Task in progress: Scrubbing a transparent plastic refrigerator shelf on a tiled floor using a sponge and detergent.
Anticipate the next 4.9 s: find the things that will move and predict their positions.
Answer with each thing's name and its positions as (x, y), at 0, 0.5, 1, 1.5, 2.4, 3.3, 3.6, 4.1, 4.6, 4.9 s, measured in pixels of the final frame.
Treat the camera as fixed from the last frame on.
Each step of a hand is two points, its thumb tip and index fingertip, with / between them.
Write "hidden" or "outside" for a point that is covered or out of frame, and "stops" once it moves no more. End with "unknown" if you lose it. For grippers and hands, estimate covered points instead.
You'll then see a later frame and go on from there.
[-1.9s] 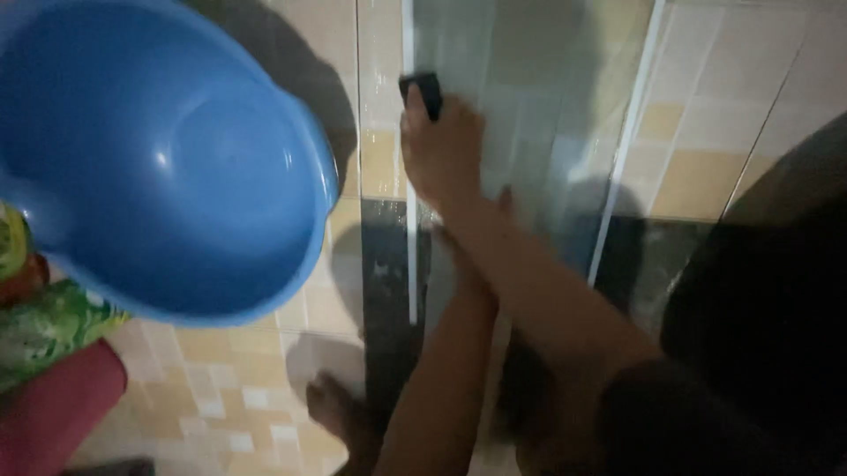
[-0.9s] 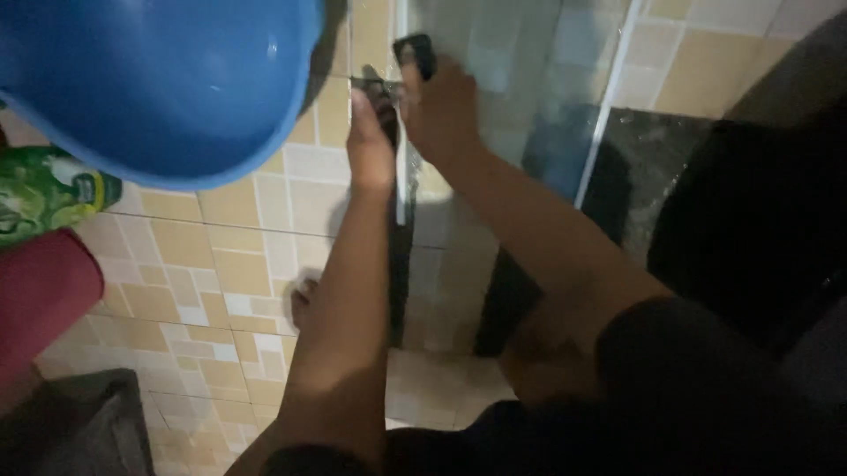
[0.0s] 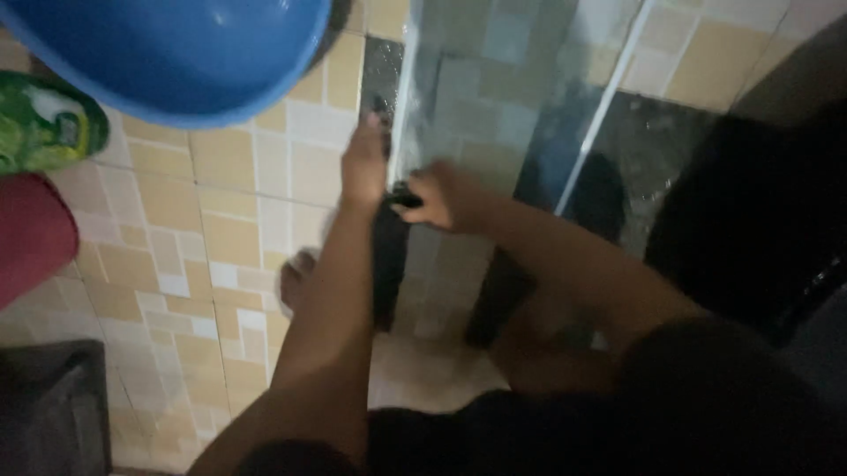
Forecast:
transparent refrigerator shelf with white edges: (503, 79) (495, 94) (504, 101) (501, 116) (498, 86) (520, 24) (529, 31) (520, 27) (506, 47) (505, 32)
black scrubbing sponge: (408, 197) (481, 198) (487, 191) (536, 179) (591, 124) (630, 113) (591, 200) (612, 123) (598, 111) (594, 86)
left hand: (359, 114)/(389, 115) (402, 152)/(399, 100) (411, 148)/(410, 98) (473, 157)/(459, 96) (493, 190)/(480, 93) (541, 175)/(523, 75) (547, 175)/(529, 70) (547, 175)/(530, 75) (534, 169)/(525, 76) (535, 168)/(524, 76)
right hand: (420, 208)/(418, 203) (484, 219)/(476, 206) (484, 206)/(482, 191) (533, 199)/(522, 184) (567, 145)/(588, 111) (596, 134)/(632, 107) (579, 190)/(601, 162) (583, 155)/(606, 123) (576, 129)/(600, 110) (570, 126)/(584, 110)

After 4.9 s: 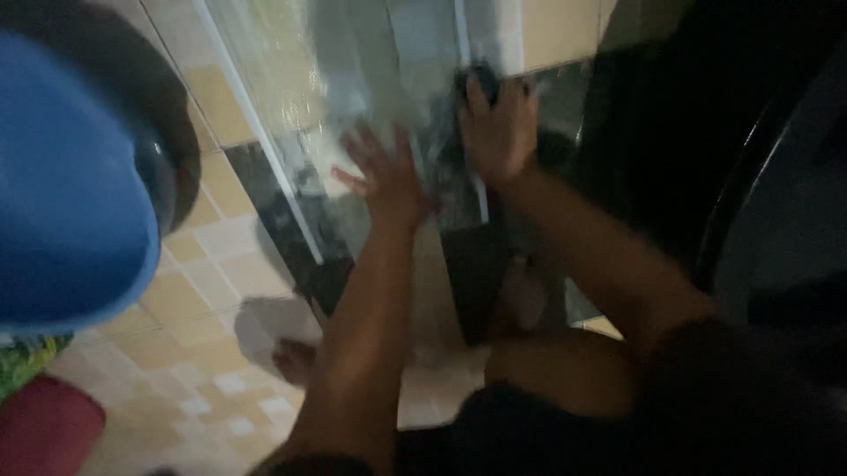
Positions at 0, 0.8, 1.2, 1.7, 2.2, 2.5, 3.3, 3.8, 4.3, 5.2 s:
transparent refrigerator shelf with white edges: (357, 93) (354, 56) (353, 58) (347, 59) (354, 67) (355, 65) (376, 99) (370, 103) (348, 99) (375, 99)
black scrubbing sponge: (480, 87) outside outside (440, 101) (476, 120) (477, 143) (480, 200) (475, 102) (392, 165) (350, 216)
left hand: (444, 200)/(394, 124) (447, 188)/(399, 107) (442, 182)/(400, 114) (438, 181)/(398, 117) (439, 196)/(387, 120) (437, 193)/(390, 120) (412, 216)/(366, 144) (376, 235)/(307, 203) (367, 210)/(284, 187) (317, 209)/(301, 210)
right hand: (474, 134)/(481, 113) (461, 26)/outside outside (435, 79)/(456, 35) (457, 126)/(467, 87) outside (466, 179)/(475, 149) (463, 145)/(477, 113) (394, 180)/(414, 161) (337, 200)/(356, 191)

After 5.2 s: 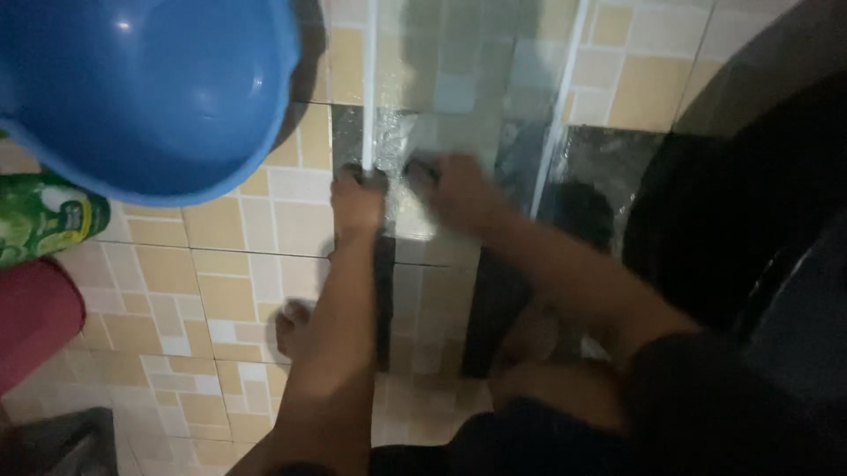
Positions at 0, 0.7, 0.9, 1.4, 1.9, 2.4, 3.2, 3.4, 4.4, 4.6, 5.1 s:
transparent refrigerator shelf with white edges: (463, 90) (467, 79) (475, 66) (477, 73) (513, 86) (554, 117) outside outside (484, 78) (486, 71) (483, 57)
black scrubbing sponge: (423, 172) (551, 157) (561, 157) (629, 117) (688, 121) (767, 79) (778, 1) (765, 27) (605, 72) (586, 58) (572, 42)
left hand: (377, 171)/(359, 169) (379, 159)/(352, 172) (376, 163)/(359, 174) (324, 147)/(338, 91) (339, 107)/(339, 76) (338, 132)/(312, 166) outside outside (383, 41)/(366, 13) (397, 34)/outside (437, 40)/outside
right hand: (423, 150)/(434, 153) (544, 147)/(552, 160) (565, 137)/(562, 139) (624, 101)/(625, 63) (666, 121)/(690, 60) (767, 86)/(753, 46) outside outside (592, 47)/(615, 40) (574, 41)/(608, 26) (555, 39)/(596, 19)

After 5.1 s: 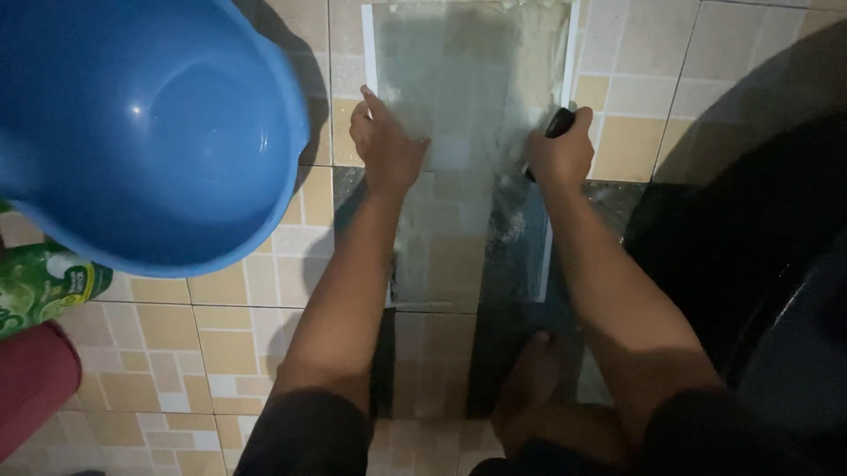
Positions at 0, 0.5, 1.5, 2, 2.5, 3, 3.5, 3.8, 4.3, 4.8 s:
black scrubbing sponge: (552, 138) (551, 140) (433, 138) (419, 21) (364, 89) (499, 37) (572, 27) (495, 41) (583, 39) (579, 49)
left hand: (425, 139)/(358, 88) (425, 145)/(359, 90) (453, 238)/(407, 175) (417, 229)/(362, 165) (410, 226)/(369, 171) (417, 229)/(367, 164) (422, 226)/(369, 159) (424, 223)/(370, 155) (424, 221)/(370, 152) (428, 218)/(375, 150)
right hand: (536, 136)/(573, 118) (538, 136)/(565, 124) (441, 134)/(436, 121) (385, 59)/(396, 53) (355, 82)/(361, 52) (462, 47)/(477, 11) (526, 37)/(551, 12) (476, 60)/(488, 34) (532, 80)/(537, 52) (551, 74)/(565, 35)

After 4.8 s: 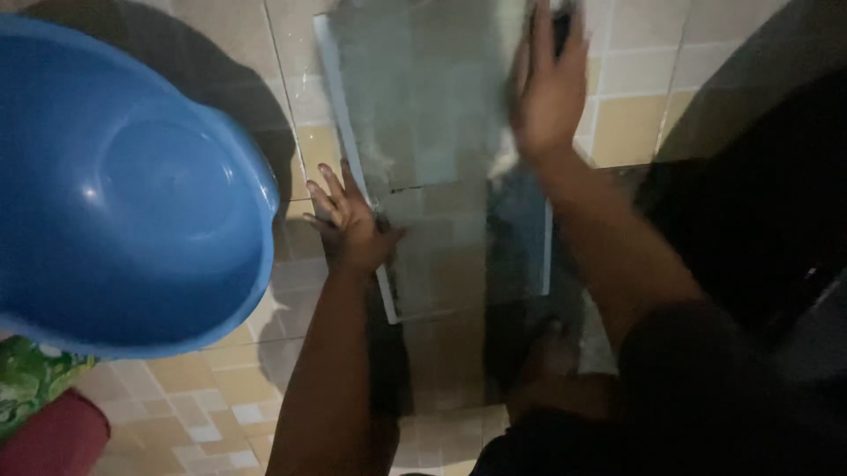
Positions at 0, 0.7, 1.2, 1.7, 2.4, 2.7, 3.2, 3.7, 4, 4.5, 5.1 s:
transparent refrigerator shelf with white edges: (453, 156) (450, 163) (457, 169) (460, 160) (431, 166) (445, 180) (444, 190) (434, 187) (433, 188) (427, 201) (423, 201)
black scrubbing sponge: (556, 29) outside (562, 50) (544, 151) (535, 248) (528, 275) (530, 280) (539, 201) (530, 257) (531, 201) (538, 279)
left hand: (409, 236)/(339, 171) (407, 240)/(336, 179) (405, 238)/(337, 170) (422, 223)/(369, 188) (461, 304)/(468, 265) (460, 304)/(474, 267) (464, 322)/(459, 254) (454, 325)/(456, 261) (454, 328)/(452, 265) (476, 325)/(483, 254) (472, 299)/(486, 237)
right hand: (526, 60)/(537, 14) (523, 35)/outside (528, 84)/(535, 45) (521, 171)/(531, 146) (511, 260)/(510, 231) (518, 239)/(514, 229) (517, 262)/(523, 243) (523, 229)/(532, 201) (518, 252)/(524, 228) (518, 221)/(533, 190) (525, 262)/(528, 243)

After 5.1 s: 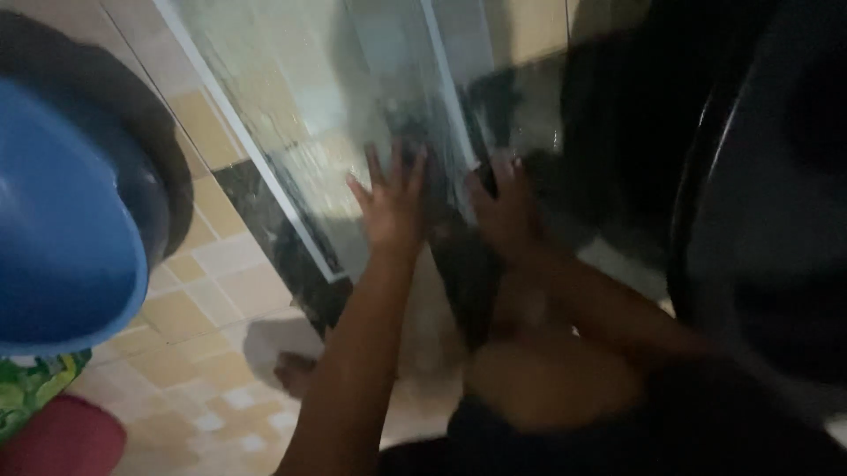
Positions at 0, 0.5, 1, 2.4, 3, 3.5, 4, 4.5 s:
transparent refrigerator shelf with white edges: (341, 112) (338, 85) (353, 83) (374, 135) (360, 137) (340, 112) (343, 110) (331, 92)
black scrubbing sponge: (487, 178) (455, 62) (478, 131) (431, 238) (375, 198) (264, 190) (268, 200) hidden
left hand: (422, 214)/(421, 141) (410, 191)/(411, 128) (414, 198)/(391, 117) (368, 226)/(315, 175) (268, 227)/(287, 212) (250, 237)/(281, 220) (248, 233)/(281, 223) (285, 207)/(274, 208)
right hand: (468, 161)/(470, 140) (438, 87)/(459, 64) (449, 126)/(466, 87) (424, 234)/(422, 210) (380, 227)/(363, 208) (272, 221)/(257, 201) (268, 219)/(256, 197) (270, 169)/(251, 160)

